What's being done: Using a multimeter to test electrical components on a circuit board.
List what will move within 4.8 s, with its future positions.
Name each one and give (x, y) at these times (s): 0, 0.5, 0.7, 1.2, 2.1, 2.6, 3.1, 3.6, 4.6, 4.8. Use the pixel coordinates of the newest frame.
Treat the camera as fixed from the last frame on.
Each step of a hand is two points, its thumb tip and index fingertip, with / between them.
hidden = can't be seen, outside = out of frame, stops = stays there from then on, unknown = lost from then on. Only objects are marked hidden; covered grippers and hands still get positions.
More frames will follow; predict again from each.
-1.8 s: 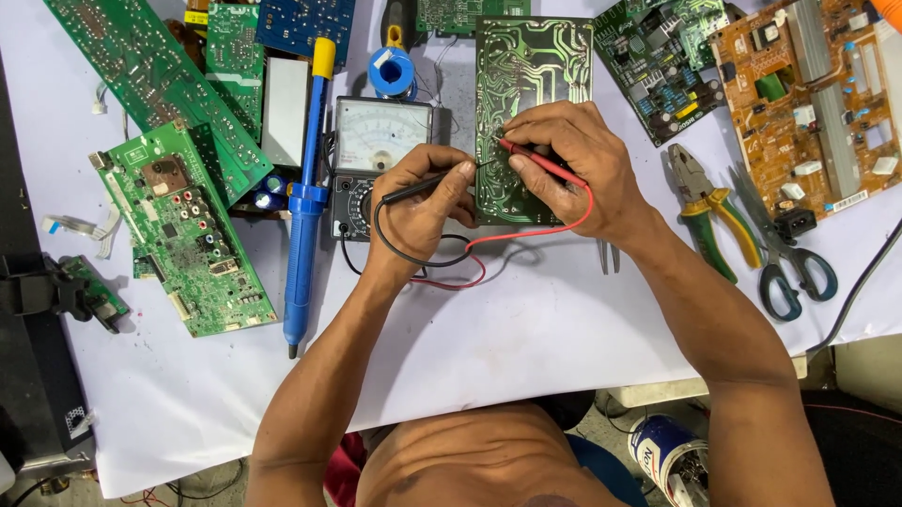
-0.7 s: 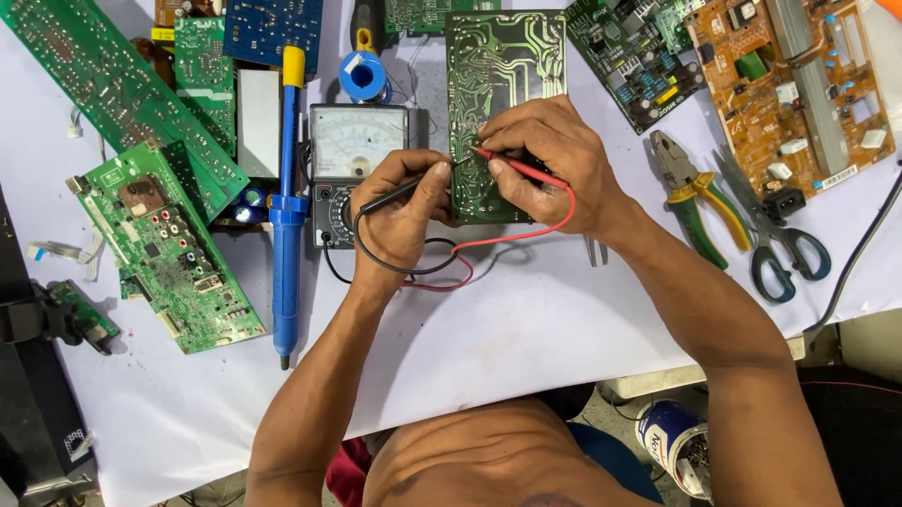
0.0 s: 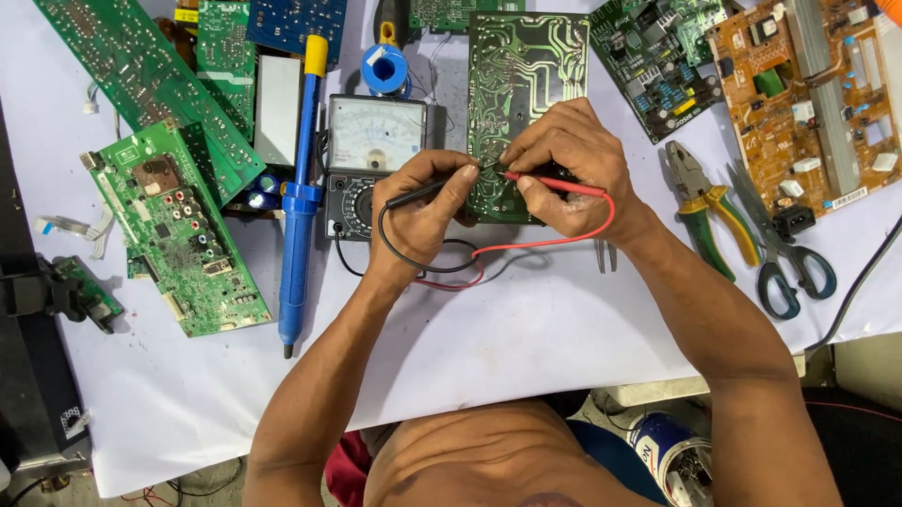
red multimeter probe: (555, 183) (548, 178) (555, 171) (543, 176) (540, 173) (539, 173) (541, 176) (542, 176) (536, 168) (540, 168)
left hand: (472, 167)/(475, 165) (461, 160)/(464, 155) (461, 161)/(464, 159) (468, 165)/(471, 162) (460, 162)/(465, 163) (462, 164)/(465, 167) (456, 160)/(461, 156) (461, 162)/(465, 164) (461, 160)/(464, 154) (459, 156)/(464, 148)
right hand: (514, 176)/(515, 174) (510, 169)/(509, 167) (515, 158)/(512, 159) (504, 164)/(507, 153) (512, 163)/(506, 151) (509, 164)/(506, 153) (512, 169)/(507, 157) (513, 167)/(506, 159) (506, 161)/(499, 144) (510, 160)/(504, 143)

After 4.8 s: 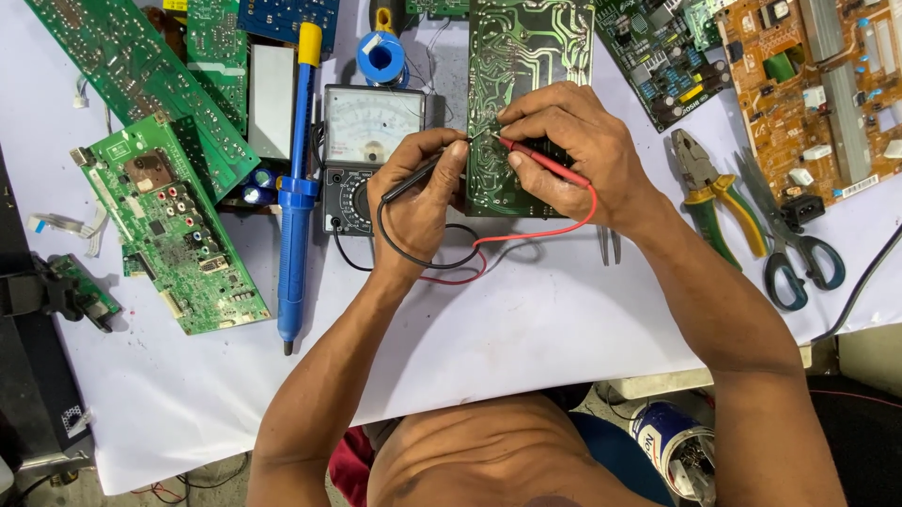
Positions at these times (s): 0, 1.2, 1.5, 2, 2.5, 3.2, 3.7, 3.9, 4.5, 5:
black multimeter probe: (413, 179) (419, 159) (445, 168) (447, 173) (424, 153) (430, 148) (434, 147) (433, 147) (430, 144) (432, 139)
red multimeter probe: (544, 161) (540, 110) (537, 112) (538, 111) (543, 87) (554, 71) (555, 76) (556, 82) (553, 81) (545, 76)
left hand: (460, 149)/(465, 141) (461, 121)/(459, 111) (475, 132)/(469, 112) (480, 133)/(472, 114) (454, 109)/(453, 97) (471, 102)/(470, 87) (472, 104)/(470, 86) (474, 105)/(472, 90) (468, 103)/(463, 88) (466, 103)/(462, 85)
right hand: (513, 152)/(507, 135) (501, 107)/(495, 93) (501, 109)/(492, 91) (500, 106)/(490, 93) (507, 81)/(498, 61) (515, 69)/(507, 53) (517, 72)/(509, 60) (516, 79)/(509, 69) (518, 80)/(509, 67) (514, 79)/(506, 54)

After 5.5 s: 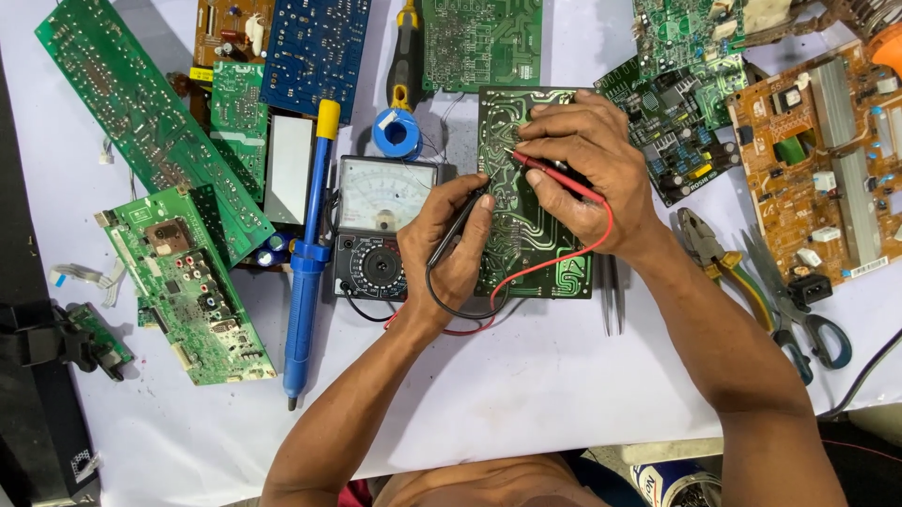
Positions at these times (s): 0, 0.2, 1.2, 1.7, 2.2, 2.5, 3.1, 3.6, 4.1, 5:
right hand: (528, 174)/(521, 151) (533, 179)/(525, 164) (534, 168)/(529, 150) (538, 159)/(536, 145) (538, 164)/(534, 149) (538, 164)/(534, 150) (529, 178)/(519, 150) (538, 181)/(524, 172) (535, 179)/(524, 168) (531, 177)/(522, 163)

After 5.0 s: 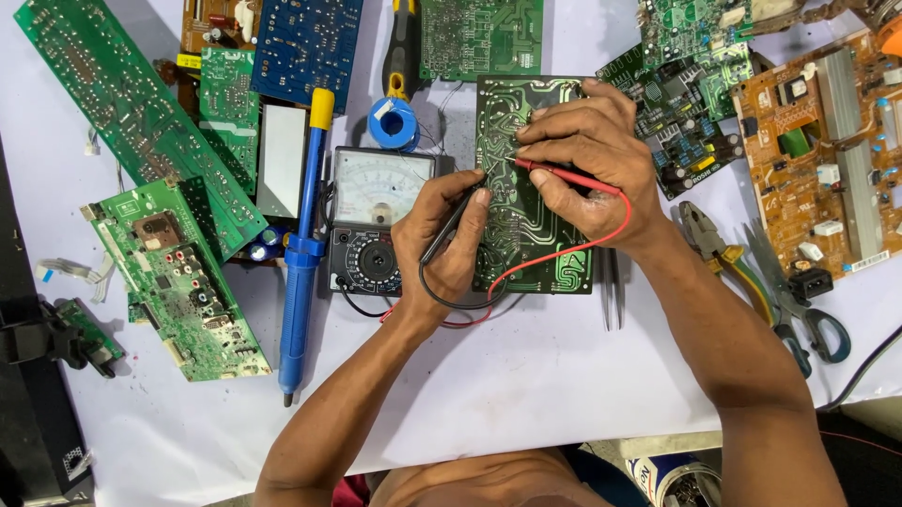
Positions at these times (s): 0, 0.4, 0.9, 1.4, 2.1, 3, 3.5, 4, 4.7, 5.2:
black multimeter probe: (445, 230) (444, 233) (440, 238) (435, 244) (437, 243) (438, 245) (443, 242) (432, 252) (444, 254) (443, 259)
left hand: (482, 198)/(478, 180) (479, 202)/(476, 186) (477, 203)/(473, 191) (476, 211)/(475, 198) (481, 210)/(479, 197) (479, 211)/(480, 198) (480, 207)/(476, 192) (481, 222)/(482, 213) (489, 225)/(486, 209) (486, 230)/(483, 213)
right hand: (530, 171)/(522, 156) (533, 175)/(523, 161) (527, 179)/(517, 164) (527, 177)/(519, 162) (533, 174)/(526, 160) (533, 176)/(522, 161) (532, 180)/(525, 172) (530, 183)/(522, 179) stops

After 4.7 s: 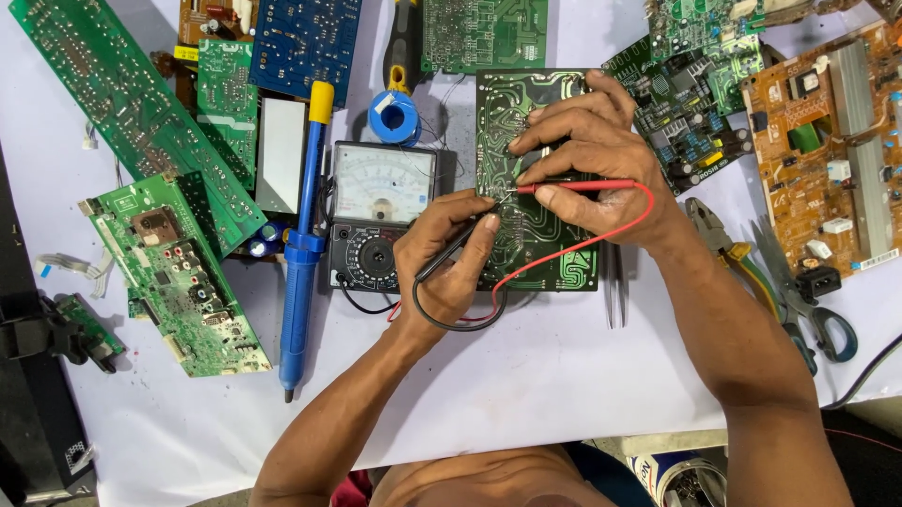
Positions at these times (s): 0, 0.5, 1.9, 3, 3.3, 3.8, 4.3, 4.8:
black multimeter probe: (445, 252) (444, 257) (424, 257) (419, 252) (408, 249) (440, 274) (453, 290) (449, 292)
red multimeter probe: (575, 186) (579, 182) (568, 200) (573, 202) (578, 208) (567, 247) (556, 260) (565, 258)
left hand: (491, 223)/(488, 206) (489, 228)/(486, 211) (471, 226)/(470, 216) (475, 227)/(471, 224) (471, 231)/(466, 236) (483, 246)/(479, 233) (484, 247)/(478, 237) (483, 254)/(478, 239)
right hand: (533, 189)/(525, 184) (535, 184)/(527, 182) (520, 199)/(515, 198) (526, 206)/(519, 204) (531, 219)/(526, 219) (521, 239)/(519, 223) (517, 244)/(515, 229) (524, 242)/(521, 234)

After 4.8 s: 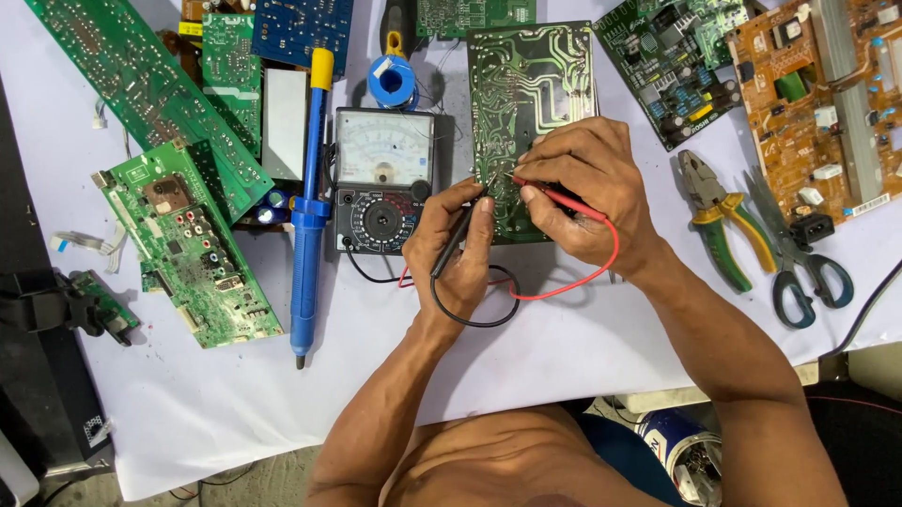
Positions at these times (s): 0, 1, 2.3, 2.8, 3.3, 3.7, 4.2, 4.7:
black multimeter probe: (451, 244) (440, 250) (441, 238) (436, 243) (437, 246) (428, 243) (427, 240) (420, 241)
red multimeter probe: (561, 199) (559, 206) (554, 205) (568, 214) (573, 214) (569, 213) (563, 215) (557, 215)
left hand: (482, 204)/(476, 191) (475, 207)/(474, 201) (478, 197)/(477, 189) (479, 206)/(480, 198) (487, 215)/(488, 208) (476, 212)/(480, 208) stops
right hand: (521, 185)/(518, 178) (519, 199)/(513, 190) (523, 193)/(515, 181) (531, 200)/(527, 195) (534, 203)/(531, 199) (532, 204)/(528, 202) (523, 210)/(518, 206) (521, 209)/(513, 200)

